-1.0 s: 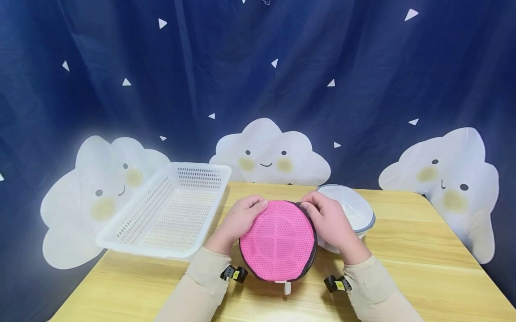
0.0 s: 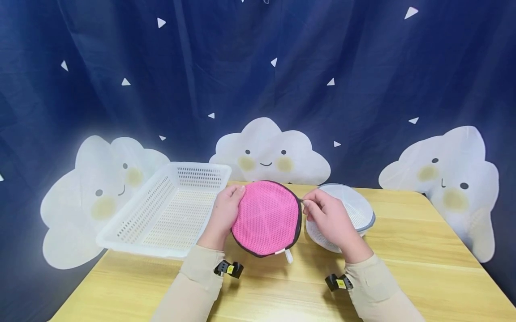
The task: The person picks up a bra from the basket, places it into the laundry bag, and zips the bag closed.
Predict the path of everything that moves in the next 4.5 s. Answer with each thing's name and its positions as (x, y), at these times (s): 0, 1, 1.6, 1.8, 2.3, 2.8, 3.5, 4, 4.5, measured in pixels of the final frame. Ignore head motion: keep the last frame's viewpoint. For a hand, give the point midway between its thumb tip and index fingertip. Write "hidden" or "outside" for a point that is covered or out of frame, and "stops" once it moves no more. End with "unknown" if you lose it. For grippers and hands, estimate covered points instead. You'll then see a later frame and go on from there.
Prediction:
pink mesh laundry bag: (266, 218) (269, 211) (274, 221) (276, 226) (280, 234) (282, 241) (271, 240) (270, 235) (268, 230)
left hand: (244, 190) (241, 188) (252, 187) (255, 192) (264, 199) (265, 209) (260, 204) (255, 199) (251, 195)

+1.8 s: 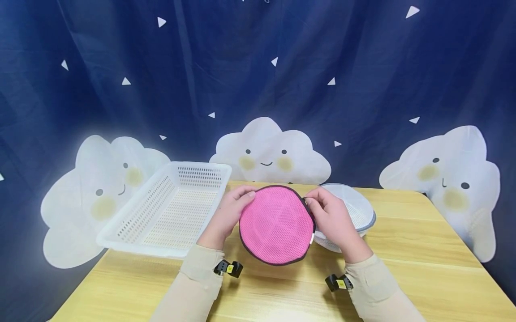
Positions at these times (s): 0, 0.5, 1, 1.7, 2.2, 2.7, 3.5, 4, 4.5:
pink mesh laundry bag: (277, 225) (281, 234) (282, 241) (272, 240) (270, 234) (269, 230) (267, 212) (266, 203) hidden
left hand: (256, 192) (265, 199) (266, 209) (260, 204) (255, 199) (252, 194) (235, 185) (234, 181) unknown

